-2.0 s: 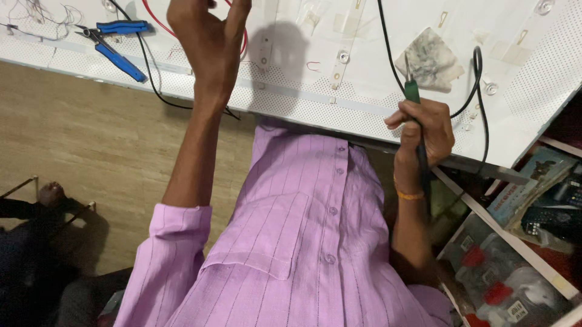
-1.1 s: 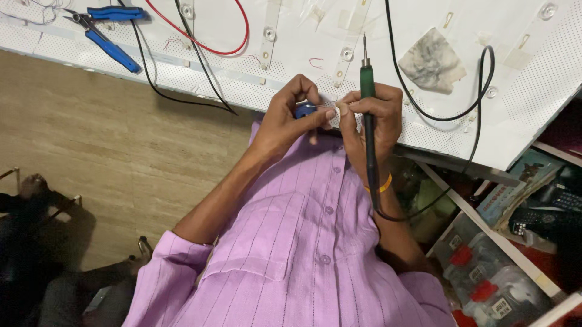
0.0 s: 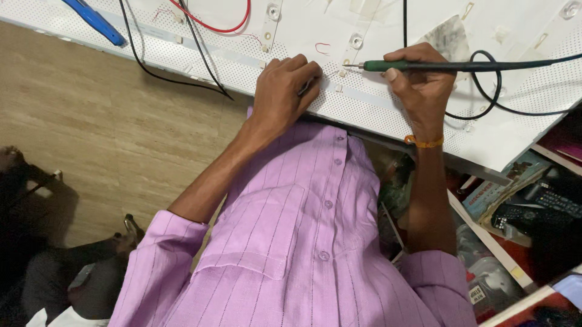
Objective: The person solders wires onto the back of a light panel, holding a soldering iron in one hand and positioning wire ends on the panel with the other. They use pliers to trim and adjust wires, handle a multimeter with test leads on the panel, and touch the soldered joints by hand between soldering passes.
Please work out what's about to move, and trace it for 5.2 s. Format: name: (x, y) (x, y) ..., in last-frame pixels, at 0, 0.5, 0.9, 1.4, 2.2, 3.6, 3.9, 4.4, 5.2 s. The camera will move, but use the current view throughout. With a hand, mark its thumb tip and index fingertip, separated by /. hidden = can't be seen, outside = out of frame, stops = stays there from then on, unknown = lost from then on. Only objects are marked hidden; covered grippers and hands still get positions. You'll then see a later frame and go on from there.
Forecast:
green and black soldering iron: (431, 66) (425, 66) (424, 66) (425, 69) (424, 69) (436, 65) (435, 65) (442, 73) (394, 91)
short thin red wire piece: (320, 47) (320, 47) (320, 47) (320, 47) (320, 47) (320, 47) (319, 45) (331, 58) (350, 78)
right hand: (387, 69)/(391, 55) (381, 75)/(386, 60) (383, 76)/(387, 62) (387, 81)/(382, 67) (383, 80)/(384, 68) (402, 70)/(405, 56) (401, 70)/(404, 56) (412, 69)/(421, 52) (366, 78)/(393, 74)

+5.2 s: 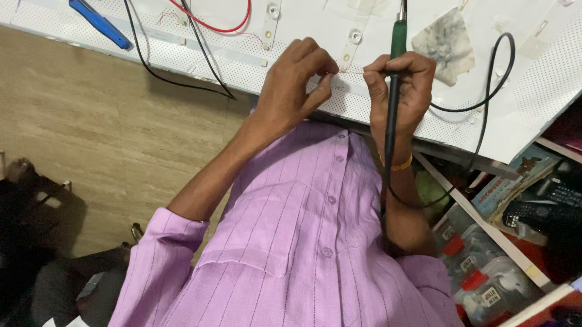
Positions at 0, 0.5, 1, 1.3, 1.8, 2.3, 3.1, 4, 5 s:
green and black soldering iron: (395, 84) (376, 86) (434, 75) (429, 66) (424, 64) (426, 64) (421, 67) (424, 63) (446, 69)
short thin red wire piece: (350, 72) (339, 71) (331, 66) (336, 66) (337, 66) (337, 65) (337, 67) (337, 65) (331, 69)
left hand: (331, 80)/(333, 67) (331, 73)/(330, 66) (329, 70)/(326, 63) (332, 69)/(330, 61) (334, 70)/(331, 61) (333, 70)/(328, 63) (335, 72)/(328, 68) (335, 72)/(329, 67) (321, 78)/(317, 70)
right hand: (366, 71)/(394, 67) (357, 75)/(372, 65) (403, 68)/(406, 56) (402, 66)/(410, 55) (394, 69)/(402, 58) (396, 65)/(403, 56) (392, 72)/(397, 64) (394, 68)/(400, 58) (418, 68)/(430, 55)

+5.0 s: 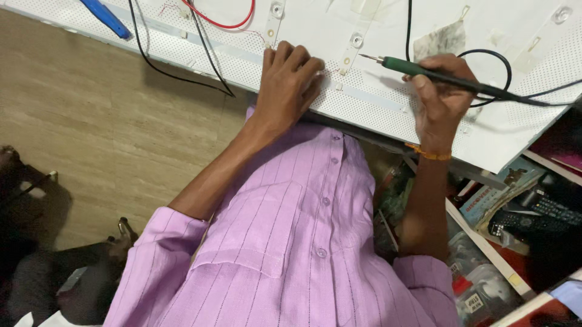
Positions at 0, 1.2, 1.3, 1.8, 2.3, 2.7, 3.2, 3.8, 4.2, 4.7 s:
green and black soldering iron: (443, 78) (389, 118) (369, 114) (338, 132) (318, 125) (282, 88) (244, 104) outside outside outside
thin reddish wire offcut: hidden outside outside outside outside outside (191, 94) (142, 46) (133, 25) outside
left hand: (320, 79)/(318, 72) outside outside outside outside outside (203, 91)/(217, 89) (154, 43)/(158, 46) (146, 23)/(152, 28) outside
right hand: (416, 75)/(428, 63) (380, 109)/(393, 93) (359, 107)/(372, 92) (328, 123)/(341, 106) (309, 116)/(325, 98) (234, 71)/(251, 63) (207, 92)/(212, 94) outside outside outside

